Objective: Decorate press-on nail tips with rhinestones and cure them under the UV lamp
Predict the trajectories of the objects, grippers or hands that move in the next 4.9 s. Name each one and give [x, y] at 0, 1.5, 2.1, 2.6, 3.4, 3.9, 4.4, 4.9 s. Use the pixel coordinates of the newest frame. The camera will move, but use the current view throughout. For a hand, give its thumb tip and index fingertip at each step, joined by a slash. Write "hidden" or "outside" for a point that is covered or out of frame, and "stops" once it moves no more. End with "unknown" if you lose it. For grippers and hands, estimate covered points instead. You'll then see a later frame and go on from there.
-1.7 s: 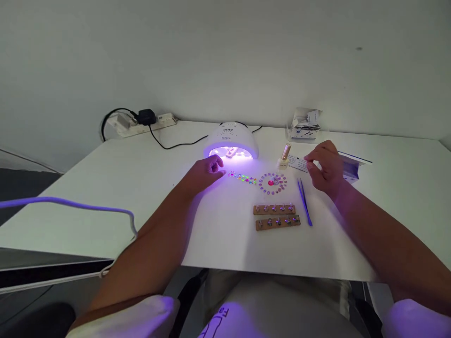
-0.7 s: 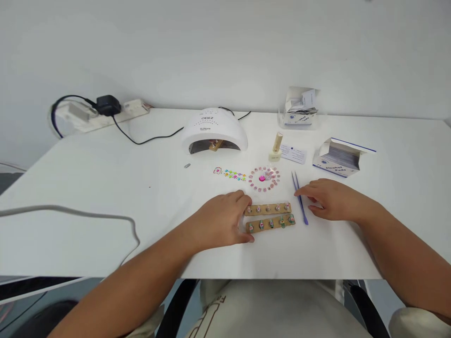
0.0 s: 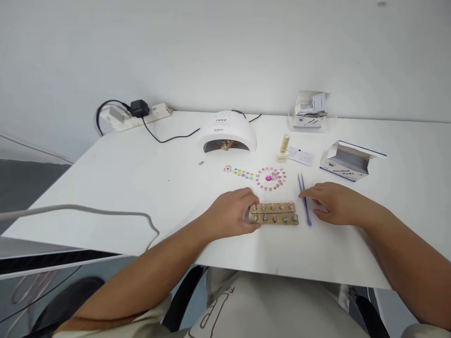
pair of wooden nail tip holders: [273, 214] [182, 197] [158, 186] [157, 181] stops
wooden holder with pink nail tips: [227, 145] [227, 145] [227, 145] [227, 145] [227, 145] [225, 149] [223, 154] [226, 197]
colorful rhinestone sticker sheet: [239, 173] [239, 173] [233, 176] [236, 210] [278, 226] [278, 231] [278, 231] [281, 228]
left hand: [256, 224]/[256, 209] [170, 211]/[167, 199] [150, 200]/[142, 191] [148, 195]/[140, 186] [220, 168]/[215, 163] [227, 154]/[221, 154] [219, 165]/[213, 163] [212, 213]/[208, 211]
right hand: [318, 210]/[300, 199] [260, 210]/[252, 201] [236, 199]/[230, 180] [244, 232]/[232, 211] [292, 253]/[276, 233] [290, 260]/[278, 237] [292, 259]/[279, 237] [291, 254]/[281, 236]

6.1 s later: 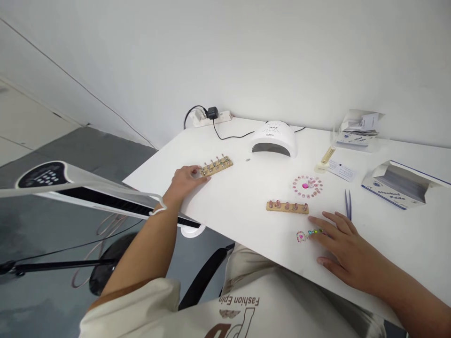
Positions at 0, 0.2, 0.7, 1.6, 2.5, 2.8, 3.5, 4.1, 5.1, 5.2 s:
pair of wooden nail tip holders: [216, 166] [215, 167] [229, 178] [261, 161] [262, 154] [264, 151] [267, 150] stops

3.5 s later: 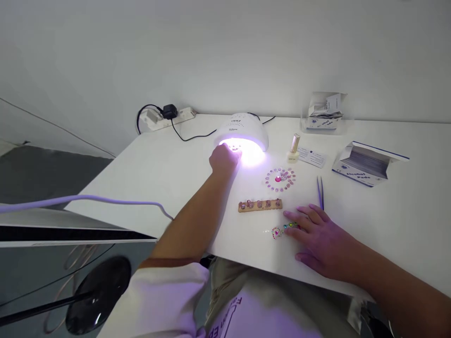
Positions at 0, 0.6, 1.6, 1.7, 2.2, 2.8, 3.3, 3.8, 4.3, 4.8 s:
wooden holder with pink nail tips: [260, 205] [260, 205] [260, 205] [260, 205] [260, 205] [260, 205] [259, 206] [268, 208] [284, 208] [285, 208]
left hand: [239, 152]/[234, 153] [236, 154]/[233, 152] [245, 119]/[244, 115] [238, 118]/[236, 110] [233, 161]/[235, 164] [231, 181]/[233, 185] [234, 213]/[235, 208] [244, 212]/[243, 210] [259, 211]/[265, 207] [256, 203]/[259, 203]
right hand: [298, 255]/[287, 236] [298, 255]/[287, 234] [297, 255]/[286, 235] [298, 254]/[285, 233] [325, 221]/[310, 215] [334, 205]/[315, 197] [325, 207]/[315, 208] [325, 206]/[316, 209] [324, 205]/[314, 207] [348, 180]/[343, 172]

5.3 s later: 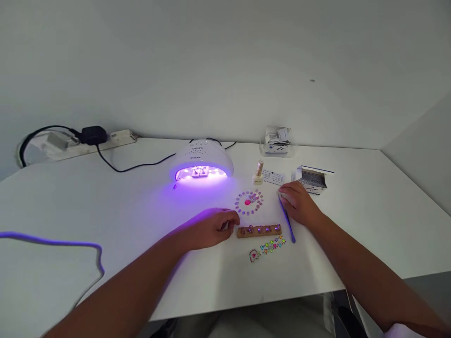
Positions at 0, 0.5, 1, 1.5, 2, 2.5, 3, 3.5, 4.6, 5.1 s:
white alcohol pad packet: [269, 177] [268, 175] [268, 174] [270, 171] [234, 230] [228, 233] [207, 209] [214, 201] [248, 233] [244, 251]
white alcohol pad packet: [280, 178] [280, 177] [280, 175] [281, 173] [277, 182] [273, 194] [268, 209] [281, 175] stops
left hand: [231, 228]/[237, 228] [227, 227]/[235, 225] [229, 229]/[234, 224] [230, 226]/[234, 224] [241, 231]/[245, 225] [242, 231]/[244, 240] [210, 198]/[211, 205] [211, 194]/[214, 196] [248, 228]/[246, 236] [244, 236]/[234, 250]
right hand: [282, 198]/[277, 192] [268, 178]/[269, 171] [271, 179]/[272, 178] [282, 168]/[281, 171] [250, 222]/[257, 227] [247, 232]/[253, 239] [272, 204]/[277, 213] [290, 174]/[290, 158] [254, 228]/[261, 236] [249, 240]/[252, 249]

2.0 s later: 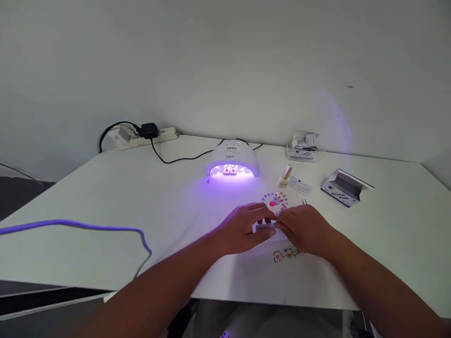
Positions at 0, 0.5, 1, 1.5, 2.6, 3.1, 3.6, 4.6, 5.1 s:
white alcohol pad packet: [265, 227] [262, 228] [243, 204] [247, 197] [279, 232] [278, 248] [276, 246] [280, 244] [279, 250]
white alcohol pad packet: [303, 186] [299, 197] [294, 211] [306, 179] stops
left hand: [273, 229]/[275, 223] [274, 229]/[274, 238] [245, 194]/[244, 200] [245, 191]/[246, 192] [278, 227]/[275, 235] [276, 235]/[266, 245] [276, 234]/[268, 245] [279, 227]/[274, 238] [276, 237]/[265, 245]
right hand: [278, 222]/[284, 228] [277, 231]/[281, 239] [303, 206]/[307, 216] [319, 180]/[320, 164] [283, 228]/[290, 237] [280, 238]/[282, 248] [281, 238]/[285, 249] [281, 233]/[295, 238] [279, 239]/[292, 245]

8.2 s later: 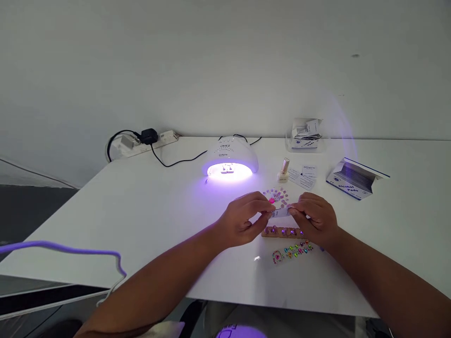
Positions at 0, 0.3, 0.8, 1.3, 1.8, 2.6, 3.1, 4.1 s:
white alcohol pad packet: [281, 212] [280, 215] [280, 219] [279, 221] [290, 221] [314, 136] [301, 129] hidden
small white alcohol wipe: hidden hidden hidden hidden [278, 217] [259, 192] [251, 193] [268, 219]
left hand: [266, 213]/[277, 213] [264, 214]/[279, 215] [261, 217]/[275, 220] [267, 218]/[279, 218] [275, 219]/[278, 224] [253, 192]/[249, 193] [250, 192]/[247, 193] [263, 221]/[263, 220]
right hand: [292, 209]/[293, 220] [289, 211]/[287, 217] [287, 211]/[293, 223] [287, 214]/[289, 221] [282, 226]/[285, 218] [324, 141]/[322, 149] [313, 132]/[307, 124] [302, 238]/[305, 230]

